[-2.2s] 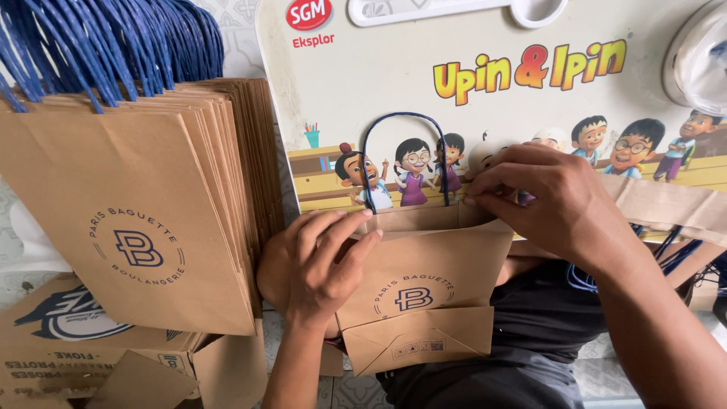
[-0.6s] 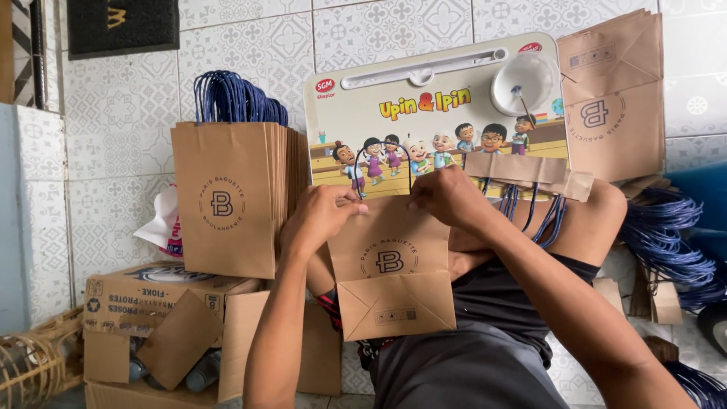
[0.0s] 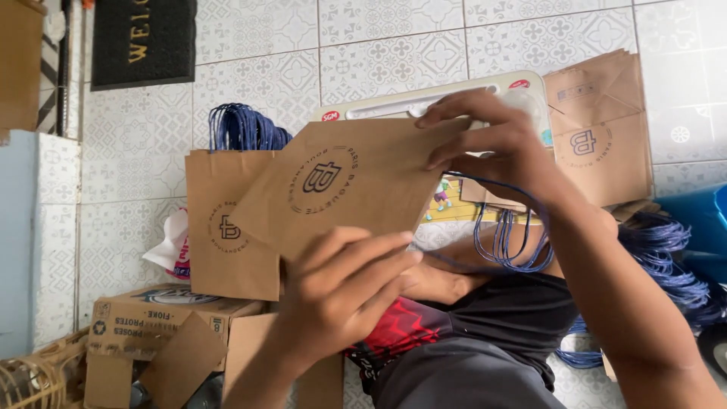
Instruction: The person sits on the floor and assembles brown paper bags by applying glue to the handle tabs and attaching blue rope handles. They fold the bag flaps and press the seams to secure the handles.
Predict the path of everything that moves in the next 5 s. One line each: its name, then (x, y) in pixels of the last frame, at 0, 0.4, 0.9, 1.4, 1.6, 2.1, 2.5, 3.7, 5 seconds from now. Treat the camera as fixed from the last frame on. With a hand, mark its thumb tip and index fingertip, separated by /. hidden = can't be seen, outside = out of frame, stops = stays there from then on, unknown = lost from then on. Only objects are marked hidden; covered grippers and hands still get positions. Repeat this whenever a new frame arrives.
brown Paris Baguette paper bag: (335, 187) (368, 193) (358, 188) stops
blue rope handle with paper tab: hidden hidden hidden hidden hidden hidden hidden (497, 194) (433, 176)
left hand: (408, 268)/(415, 251) (431, 247)/(430, 224) (428, 226)/(423, 186) (424, 224)/(423, 188) (429, 221)/(426, 205) (436, 217)/(432, 202) (436, 214)/(436, 193) (456, 201)/(461, 185) (429, 179)/(427, 162)
right hand: (438, 167)/(431, 163) (455, 184)/(448, 176) (419, 226)/(427, 190) (410, 219)/(424, 178) (410, 210)/(429, 167) (405, 194)/(426, 150) (419, 177)/(435, 138) (521, 214)/(521, 186) (504, 173)/(520, 146)

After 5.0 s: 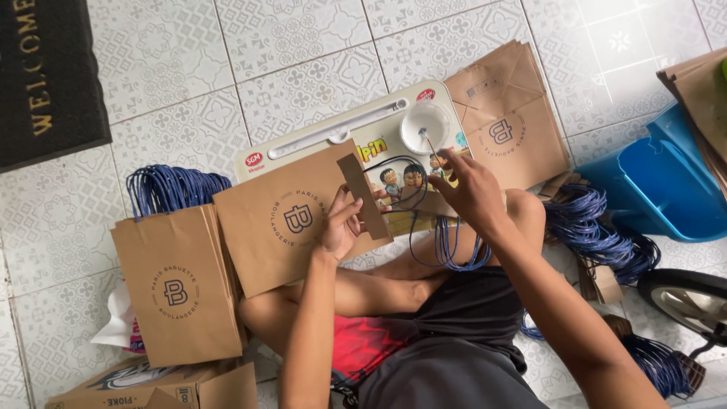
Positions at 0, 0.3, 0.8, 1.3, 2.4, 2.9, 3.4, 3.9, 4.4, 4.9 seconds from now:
blue rope handle with paper tab: (366, 197) (360, 194) (360, 169) (381, 162) (382, 162) (381, 162) (381, 162) (382, 154) (398, 180) (397, 240)
glue applicator stick: (431, 145) (438, 142) (435, 127) (420, 136) hidden (416, 144) (432, 134) (468, 132) (426, 192) (427, 250)
left hand: (362, 201)/(358, 184) (359, 199)/(351, 185) (353, 165)/(354, 155) (370, 157)/(381, 151) (372, 158)/(380, 148) (371, 159)/(377, 145) (371, 158)/(380, 143) (382, 153)/(380, 148) (375, 184)/(385, 163) (337, 256)/(373, 228)
right hand: (430, 180)/(439, 152) (451, 156)/(446, 150) (456, 134)/(453, 131) (431, 147)/(428, 143) (418, 137)/(415, 132) (421, 149)/(411, 147) (451, 142)/(449, 136) (496, 144)/(494, 137) (450, 203)/(449, 197) (444, 257)/(442, 255)

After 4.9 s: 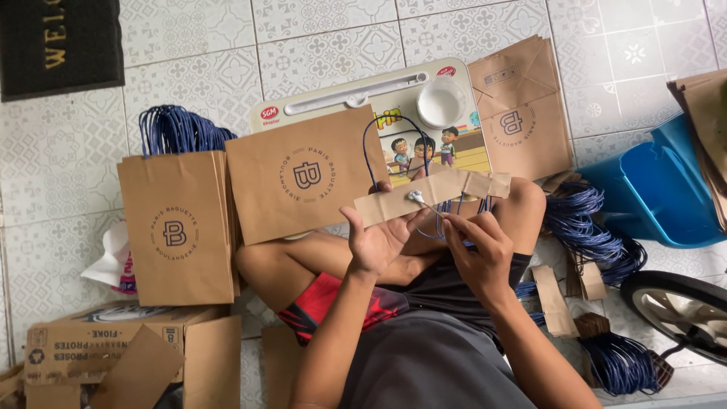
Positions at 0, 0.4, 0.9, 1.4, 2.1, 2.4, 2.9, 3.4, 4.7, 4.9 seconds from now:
blue rope handle with paper tab: (403, 198) (412, 235) (416, 256) (412, 262) (408, 225) (403, 210) (402, 207) (406, 211) (409, 216) (409, 216)
glue applicator stick: (432, 209) (442, 241) (419, 277) (416, 286) (417, 246) (441, 215) (460, 203) (458, 203) (457, 216) (434, 231)
left hand: (343, 206)/(381, 184) (347, 241)/(389, 233) (355, 277)/(390, 262) (347, 284)/(386, 274) (340, 246)/(378, 235) (343, 234)/(379, 223) (338, 226)/(373, 213) (340, 228)/(377, 218) (338, 235)/(378, 223) (340, 238)/(380, 225)
right hand: (446, 218)/(445, 216) (460, 255)/(456, 252) (436, 288)/(433, 290) (429, 301)/(428, 303) (431, 257)/(429, 254) (455, 229)/(452, 231) (473, 218)/(469, 215) (474, 217)/(470, 215) (470, 232)/(469, 228) (448, 245)/(442, 243)

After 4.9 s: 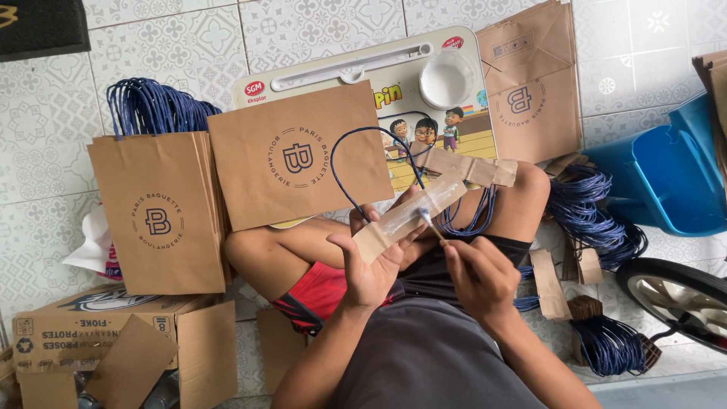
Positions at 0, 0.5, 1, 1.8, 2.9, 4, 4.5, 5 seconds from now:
glue applicator stick: (434, 228) (422, 233) (398, 247) (391, 264) (415, 245) (433, 235) (429, 234) (393, 263)
left hand: (333, 238)/(376, 223) (339, 245)/(382, 223) (331, 245)/(377, 220) (342, 245)/(384, 230) (328, 250)/(371, 227) (337, 254)/(379, 232) stops
right hand: (448, 244)/(442, 241) (439, 243)/(439, 244) (414, 256)/(406, 255) (408, 282)/(408, 274) (433, 261)/(434, 256) (453, 253)/(452, 250) (443, 253)/(441, 249) (414, 277)/(410, 271)

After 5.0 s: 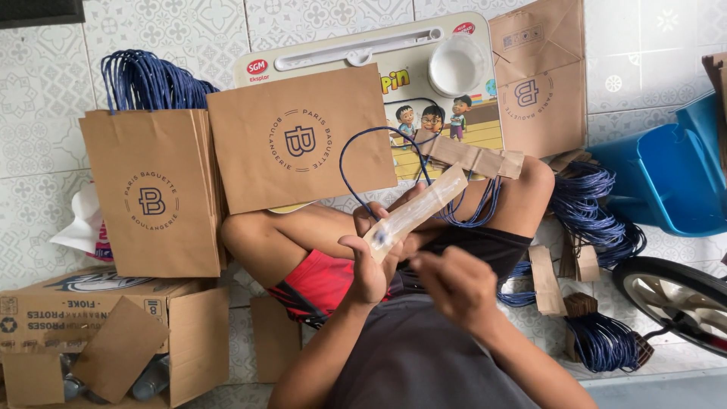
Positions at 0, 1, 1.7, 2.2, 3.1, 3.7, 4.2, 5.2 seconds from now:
brown Paris Baguette paper bag: (301, 140) (301, 140) (301, 140) (301, 140) (301, 140) (306, 145) (269, 154) (353, 187)
blue rope handle with paper tab: (413, 211) (411, 208) (421, 210) (373, 209) (402, 216) (412, 206) (432, 204) (464, 205)
glue applicator stick: (398, 251) (460, 208) (491, 191) (482, 87) (462, 90) stops
left hand: (342, 240)/(380, 217) (334, 228)/(379, 213) (346, 219)/(382, 215) (307, 225)/(345, 215) (317, 213)/(357, 193) (239, 194)/(217, 180) (296, 249)/(285, 253) (301, 131)/(278, 113)
right hand: (418, 266)/(414, 260) (476, 224)/(476, 220) (514, 206)/(509, 203) (492, 99)/(498, 93) (400, 238)/(401, 201) (402, 226)/(408, 195) (431, 228)/(427, 190) (468, 222)/(451, 199)

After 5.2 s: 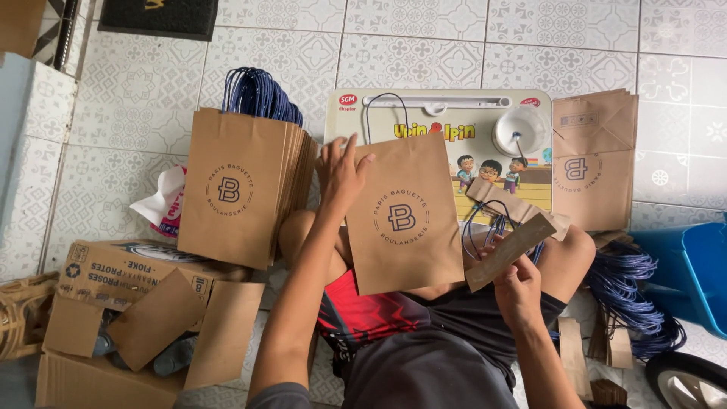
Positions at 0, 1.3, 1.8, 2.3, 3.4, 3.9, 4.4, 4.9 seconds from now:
brown Paris Baguette paper bag: (402, 215) (422, 240) (419, 240) (417, 242) (415, 231) (415, 224) (416, 222) (415, 215)
blue rope handle with paper tab: (509, 249) (470, 157) (419, 168) (426, 180) (420, 180) stops
left hand: (372, 155)/(355, 137) (407, 214)/(405, 197) (395, 205)/(401, 211) (395, 205)/(398, 208) (399, 198)/(396, 186) (400, 195)/(396, 185) (398, 200)/(392, 188) (397, 193)/(393, 185)
right hand: (511, 265)/(495, 242) (470, 157)/(471, 136) (432, 168)/(424, 156) (442, 171)/(433, 173) (425, 181)/(428, 181) (448, 188)/(444, 176) (437, 135)/(431, 125) (406, 161)/(395, 151)

